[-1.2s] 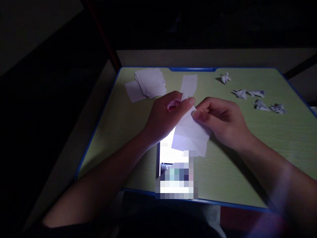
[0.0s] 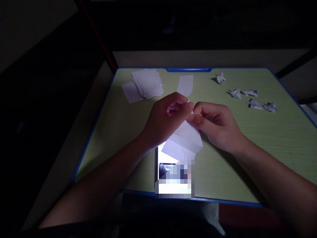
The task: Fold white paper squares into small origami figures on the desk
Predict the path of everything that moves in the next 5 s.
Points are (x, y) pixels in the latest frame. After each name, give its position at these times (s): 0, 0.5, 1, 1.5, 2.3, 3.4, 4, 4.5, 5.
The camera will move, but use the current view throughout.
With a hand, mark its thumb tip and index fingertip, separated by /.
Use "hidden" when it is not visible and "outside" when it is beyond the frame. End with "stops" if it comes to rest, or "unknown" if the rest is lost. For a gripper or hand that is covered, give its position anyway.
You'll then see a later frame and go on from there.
creased white origami paper: (184, 136) (191, 138) (186, 129) (188, 121) (197, 127) (197, 131) (195, 123) (189, 114) (189, 108)
left hand: (191, 105)/(186, 112) (188, 102)/(186, 106) (184, 96)/(181, 101) (185, 103)/(189, 96) (193, 115)/(206, 97) (195, 121)/(204, 105) (189, 112)/(195, 97) (183, 101)/(185, 90) (178, 107)/(186, 90)
right hand: (184, 119)/(200, 128) (184, 115)/(203, 126) (183, 114)/(190, 120) (192, 104)/(192, 110) (201, 100)/(201, 104) (207, 99)/(209, 102) (200, 100)/(203, 107) (198, 101)/(203, 118) (194, 107)/(201, 111)

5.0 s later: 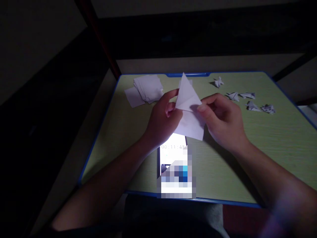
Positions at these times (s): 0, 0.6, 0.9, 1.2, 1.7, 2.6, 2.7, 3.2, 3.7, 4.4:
creased white origami paper: (189, 110) (191, 106) (190, 106) (190, 110) (189, 107) (194, 112) (193, 115) (194, 113) (189, 115) (189, 117)
left hand: (179, 110)/(186, 94) (177, 105)/(181, 98) (175, 107)/(178, 100) (180, 108)/(179, 104) (180, 107)/(180, 103) (185, 108)/(184, 108) (185, 108)/(185, 108) (187, 105)/(187, 105) (183, 108)/(183, 107) (168, 88)/(180, 105)
right hand: (194, 109)/(200, 113) (201, 101)/(206, 111) (200, 104)/(205, 111) (198, 106)/(204, 105) (198, 105)/(205, 104) (197, 108)/(200, 106) (198, 109)/(199, 107) (200, 108)/(198, 105) (198, 108)/(196, 104) (197, 114)/(193, 111)

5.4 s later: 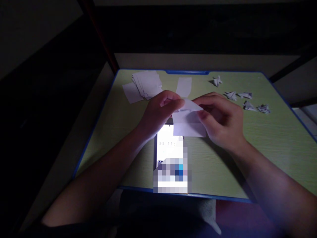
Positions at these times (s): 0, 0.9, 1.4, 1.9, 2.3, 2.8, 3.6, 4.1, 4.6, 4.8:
creased white origami paper: (189, 120) (185, 121) (186, 118) (187, 116) (190, 119) (191, 122) (185, 125) (185, 129) (191, 121) (193, 122)
left hand: (183, 103)/(178, 105) (186, 105)/(185, 107) (184, 105)/(183, 107) (185, 110)/(184, 107) (190, 112)/(181, 120) (189, 112)/(179, 122) (187, 107)/(187, 109) (183, 108)/(184, 112) (188, 109)/(183, 115) (191, 111)/(183, 118)
right hand: (197, 113)/(190, 108) (186, 114)/(187, 109) (190, 107)/(189, 107) (191, 105)/(192, 105) (193, 103)/(194, 108) (193, 104)/(194, 112) (185, 116)/(194, 123) (182, 122)/(193, 129) (193, 106)/(196, 114) (194, 104)/(197, 112)

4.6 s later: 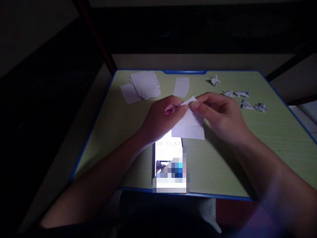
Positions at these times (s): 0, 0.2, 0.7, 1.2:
left hand: (185, 109)/(180, 115) (188, 111)/(181, 118) (188, 113)/(182, 122) (191, 115)/(184, 123)
right hand: (190, 106)/(193, 113) (191, 104)/(195, 111) (191, 105)/(192, 108) (194, 103)/(195, 107)

